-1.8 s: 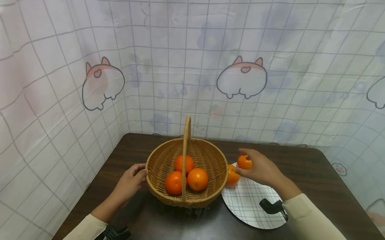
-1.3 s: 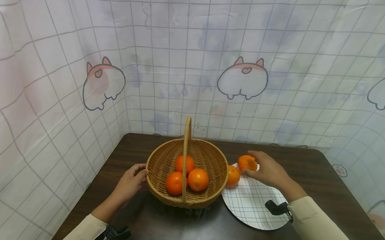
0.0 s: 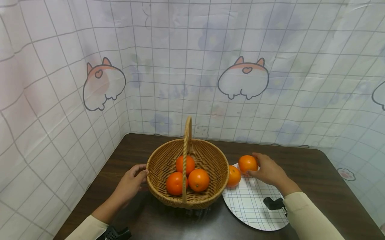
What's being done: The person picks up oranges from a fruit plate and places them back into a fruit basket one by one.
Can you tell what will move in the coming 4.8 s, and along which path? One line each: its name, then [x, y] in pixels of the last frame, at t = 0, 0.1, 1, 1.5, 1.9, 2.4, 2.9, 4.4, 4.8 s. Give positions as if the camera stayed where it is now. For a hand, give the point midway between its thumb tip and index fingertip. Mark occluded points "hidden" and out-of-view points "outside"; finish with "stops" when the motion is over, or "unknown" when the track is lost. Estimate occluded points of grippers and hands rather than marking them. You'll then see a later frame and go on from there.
orange: [248, 165] [248, 165] [248, 166] [249, 163] [248, 160] [246, 158] [241, 155] [224, 153] [220, 155]
right hand: [247, 161] [247, 161] [247, 163] [247, 160] [246, 158] [244, 156] [240, 154] [224, 152] [221, 153]

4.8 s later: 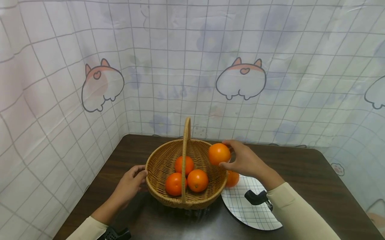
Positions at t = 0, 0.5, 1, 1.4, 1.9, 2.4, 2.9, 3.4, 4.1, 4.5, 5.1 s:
orange: [219, 155] [201, 167] stops
orange: [231, 177] [231, 177] [231, 177] [231, 177] [231, 177] [231, 174] [232, 175] [235, 172] [239, 162] [238, 157] [230, 154]
right hand: [220, 153] [219, 154] [226, 158] [230, 162] [230, 169] [227, 171] [228, 172] [233, 170] [238, 160] [237, 155] [229, 153]

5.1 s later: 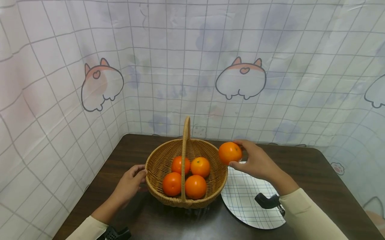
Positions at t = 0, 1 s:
orange: [230, 153] [218, 162]
right hand: [229, 152] [218, 159]

